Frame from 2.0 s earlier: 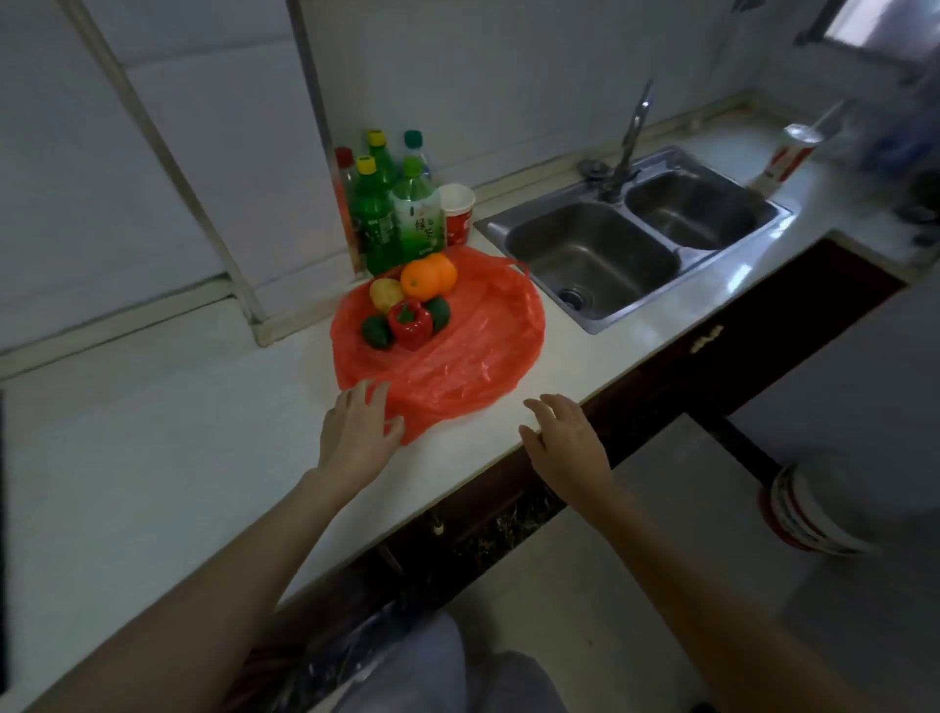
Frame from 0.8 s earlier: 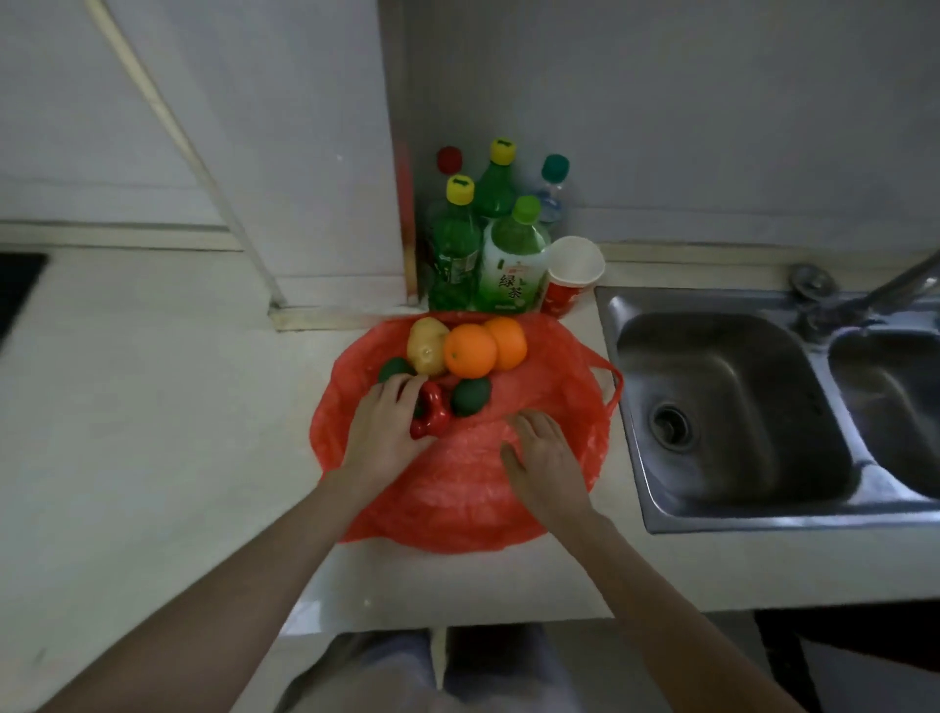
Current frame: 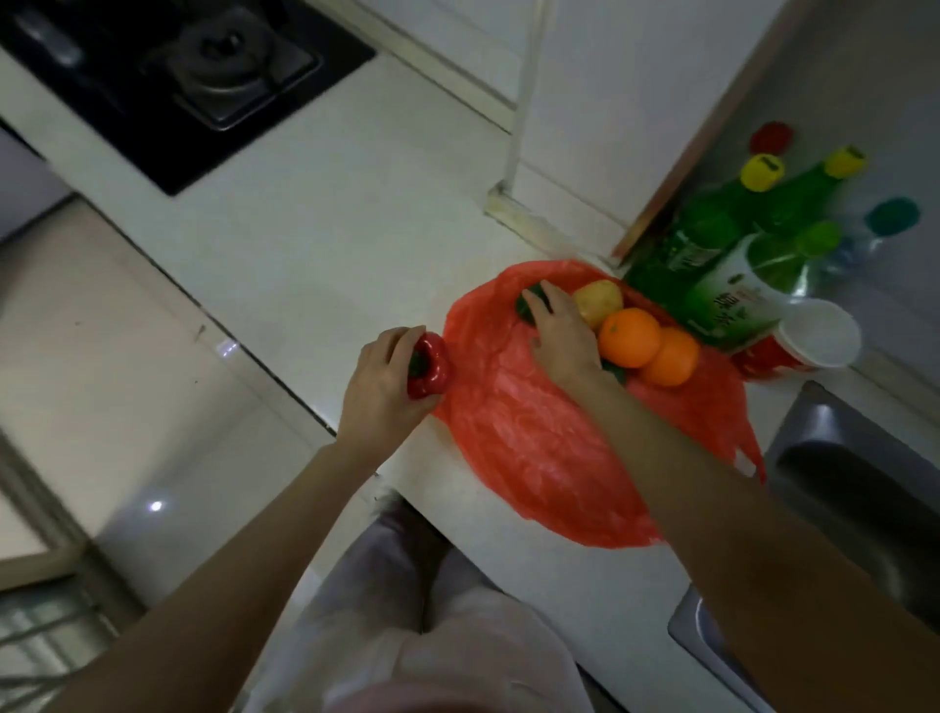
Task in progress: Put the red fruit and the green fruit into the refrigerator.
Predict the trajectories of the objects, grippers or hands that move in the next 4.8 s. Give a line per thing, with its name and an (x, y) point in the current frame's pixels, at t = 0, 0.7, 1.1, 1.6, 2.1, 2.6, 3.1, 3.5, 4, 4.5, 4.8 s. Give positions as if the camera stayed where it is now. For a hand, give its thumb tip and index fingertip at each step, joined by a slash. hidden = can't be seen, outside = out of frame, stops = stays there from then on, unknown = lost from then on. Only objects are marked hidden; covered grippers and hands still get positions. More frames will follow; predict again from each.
red bell pepper: (427, 365) (296, 346) outside outside outside outside outside hidden hidden hidden hidden
dark green avocado: (532, 304) (470, 274) (125, 189) outside outside outside outside hidden hidden hidden hidden
left hand: (442, 397)/(420, 330) (320, 374)/(276, 308) outside outside outside outside outside unknown
right hand: (538, 334)/(531, 289) (456, 297)/(462, 251) (89, 217)/(68, 149) outside outside outside outside unknown

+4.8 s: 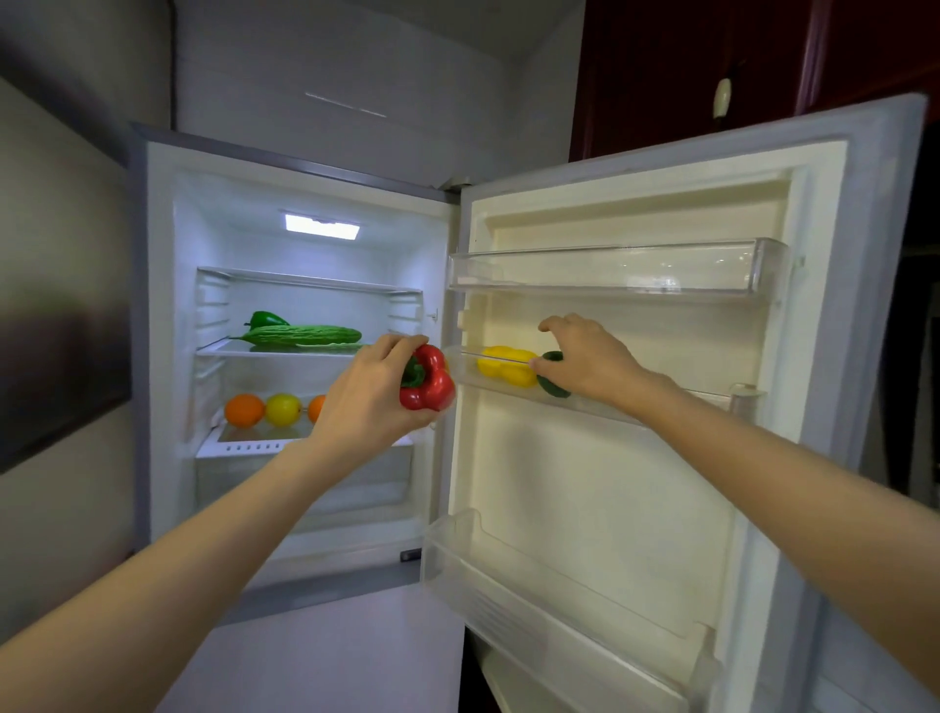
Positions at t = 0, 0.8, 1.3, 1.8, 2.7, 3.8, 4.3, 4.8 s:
red bell pepper: (426, 379) (254, 426) (311, 385) (356, 325) (376, 336) (364, 336) (364, 336) hidden
left hand: (442, 408)/(424, 335) (274, 451)/(254, 392) (321, 402)/(311, 359) (361, 341)/(357, 302) (383, 332)/(382, 312) (330, 432)/(324, 417) (355, 523)/(359, 495) outside/(615, 662)
right hand: (531, 358)/(542, 326) (367, 426)/(372, 400) (355, 394)/(358, 376) (374, 368)/(378, 354) (388, 364)/(392, 346) (387, 440)/(396, 425) (442, 551)/(463, 521) outside

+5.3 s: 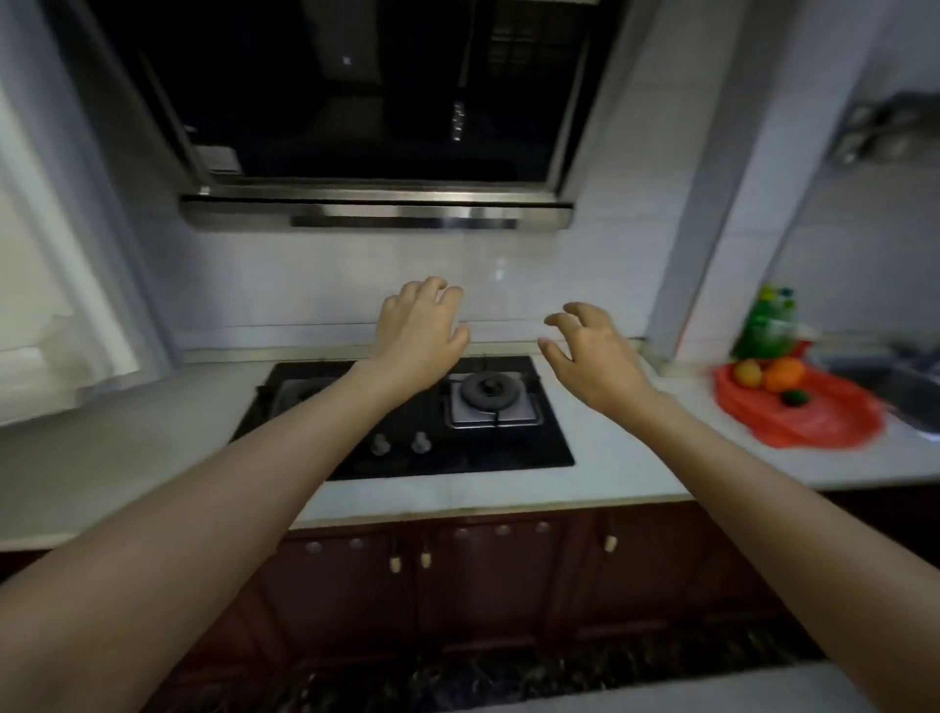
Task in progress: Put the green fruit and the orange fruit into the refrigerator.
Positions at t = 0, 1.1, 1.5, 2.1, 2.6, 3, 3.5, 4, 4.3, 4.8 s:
dark green avocado: (795, 397) (795, 397) (795, 397) (795, 397) (805, 399) (807, 401) (796, 403) (787, 417) (777, 434) (821, 546)
orange: (778, 378) (778, 378) (778, 378) (778, 378) (778, 378) (778, 378) (778, 378) (785, 380) (781, 386) (778, 456)
left hand: (462, 320)/(455, 288) (856, 376)/(850, 354) (893, 400)/(877, 381) (841, 398)/(823, 381) (815, 409)/(808, 390) (822, 408)/(808, 393) (814, 404)/(794, 390) (804, 415)/(784, 404) (798, 433)/(777, 418) (846, 536)/(827, 527)
right hand: (544, 333)/(552, 312) outside outside (933, 398)/(930, 393) (884, 394)/(878, 391) (852, 378)/(839, 373) (798, 389)/(778, 368) (798, 391)/(774, 368) (799, 400)/(770, 372) (801, 474)/(762, 438)

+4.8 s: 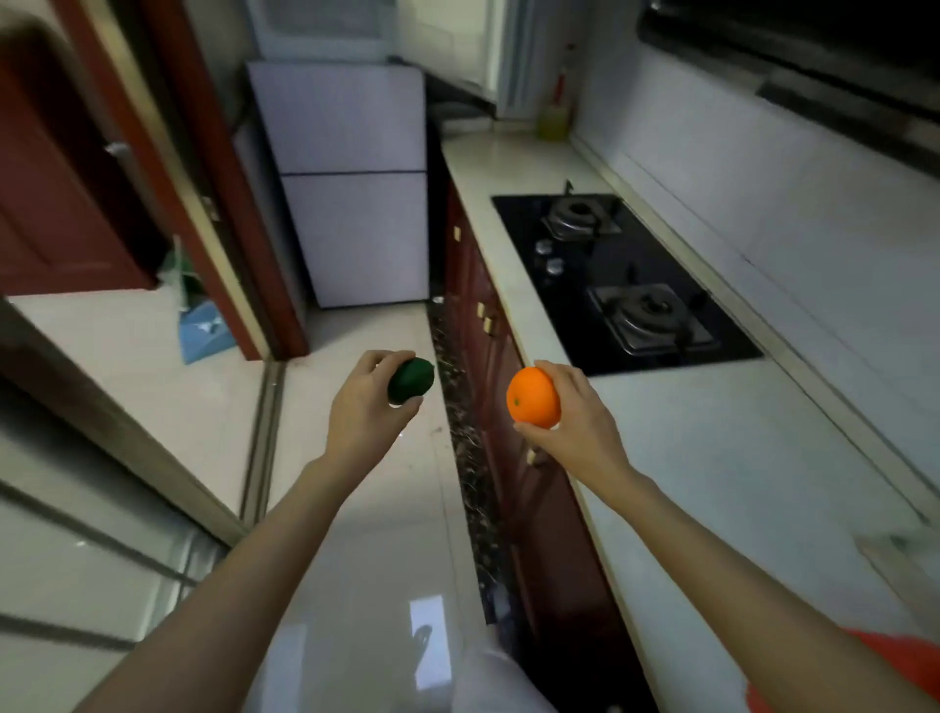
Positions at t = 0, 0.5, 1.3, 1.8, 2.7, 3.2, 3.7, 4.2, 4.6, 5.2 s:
dark green avocado: (411, 379) (316, 213) (276, 16) outside outside outside outside stops
orange: (533, 398) (405, 196) (345, 20) outside outside outside outside outside outside outside
left hand: (419, 397)/(413, 356) (324, 223)/(314, 188) (280, 23)/outside outside outside outside outside outside outside outside
right hand: (516, 424)/(537, 360) (396, 222)/(405, 168) (342, 44)/outside outside outside outside outside outside outside outside

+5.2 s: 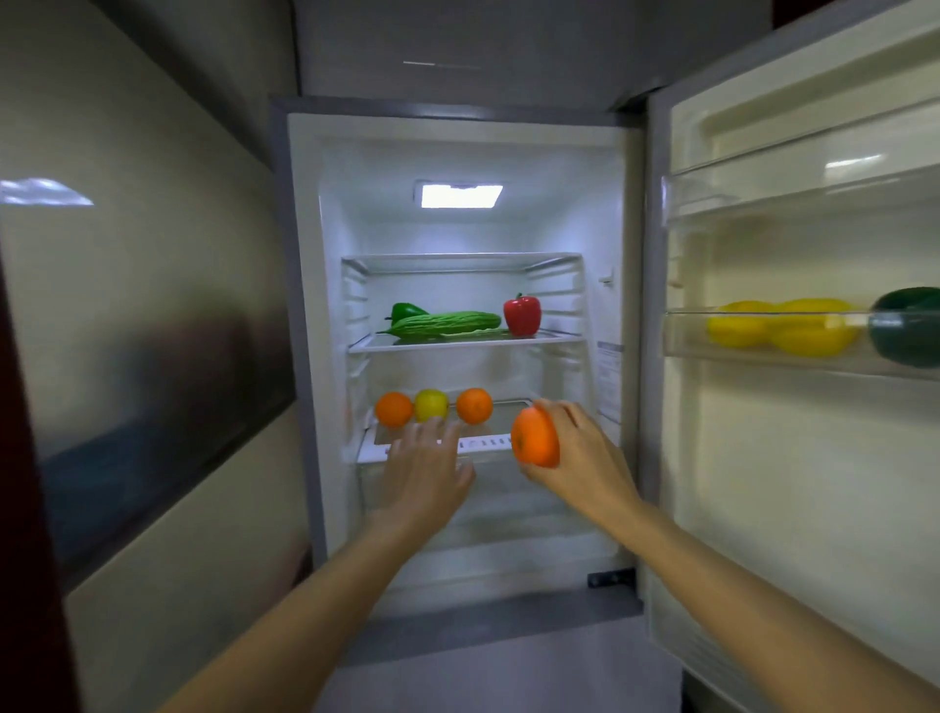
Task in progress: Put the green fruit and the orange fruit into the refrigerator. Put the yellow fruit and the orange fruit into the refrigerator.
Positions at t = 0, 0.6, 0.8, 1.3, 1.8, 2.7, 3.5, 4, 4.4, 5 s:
orange: (536, 438) (505, 403) (507, 392) (501, 402) (501, 403) stops
left hand: (470, 457)/(461, 418) (451, 431)/(441, 414) (440, 416)/(433, 400) (445, 410)/(437, 396) (447, 417)/(439, 401) (529, 506)/(519, 471) unknown
right hand: (522, 459)/(533, 397) (507, 420)/(494, 385) (511, 408)/(496, 379) (503, 412)/(491, 388) (498, 413)/(497, 394) (634, 522)/(638, 493) unknown

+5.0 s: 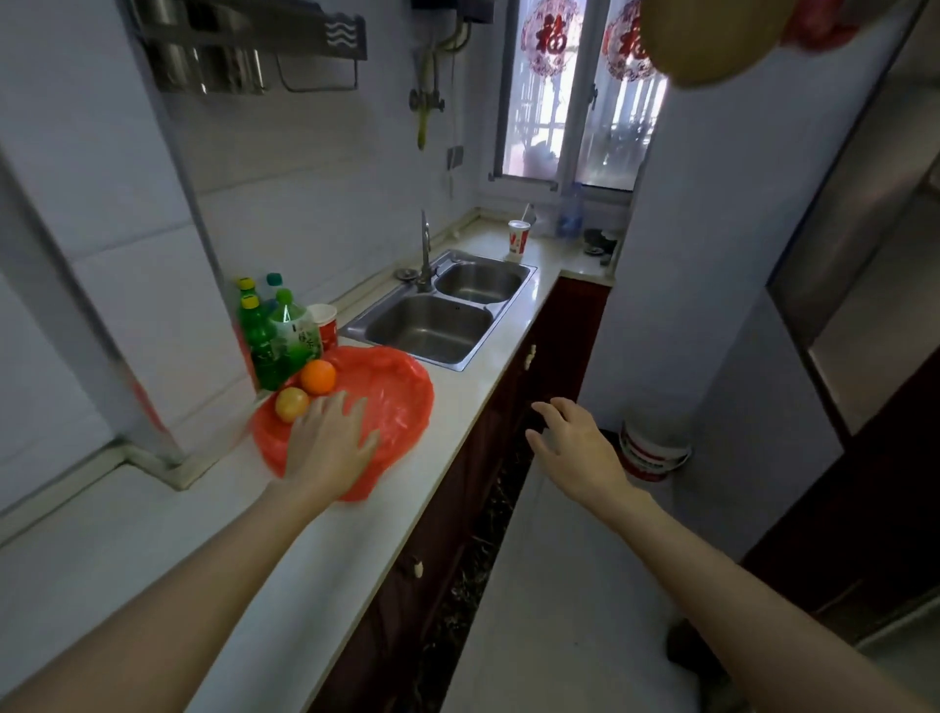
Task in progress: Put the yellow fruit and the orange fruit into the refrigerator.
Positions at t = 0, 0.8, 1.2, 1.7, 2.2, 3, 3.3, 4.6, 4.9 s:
orange: (317, 376) (317, 376) (317, 376) (317, 376) (313, 379) (264, 413) (208, 580) hidden hidden
yellow potato: (292, 403) (292, 403) (286, 399) (301, 408) (309, 416) (251, 533) outside hidden hidden
left hand: (377, 428)/(363, 395) (335, 389)/(316, 374) (315, 404)/(299, 384) (324, 409)/(296, 391) (339, 407)/(299, 396) (298, 503)/(237, 498) outside unknown
right hand: (529, 426)/(538, 396) (419, 368)/(414, 357) (391, 361)/(386, 351) (346, 360)/(333, 353) (328, 385)/(300, 366) (295, 417)/(243, 398) (260, 577)/(162, 575) unknown

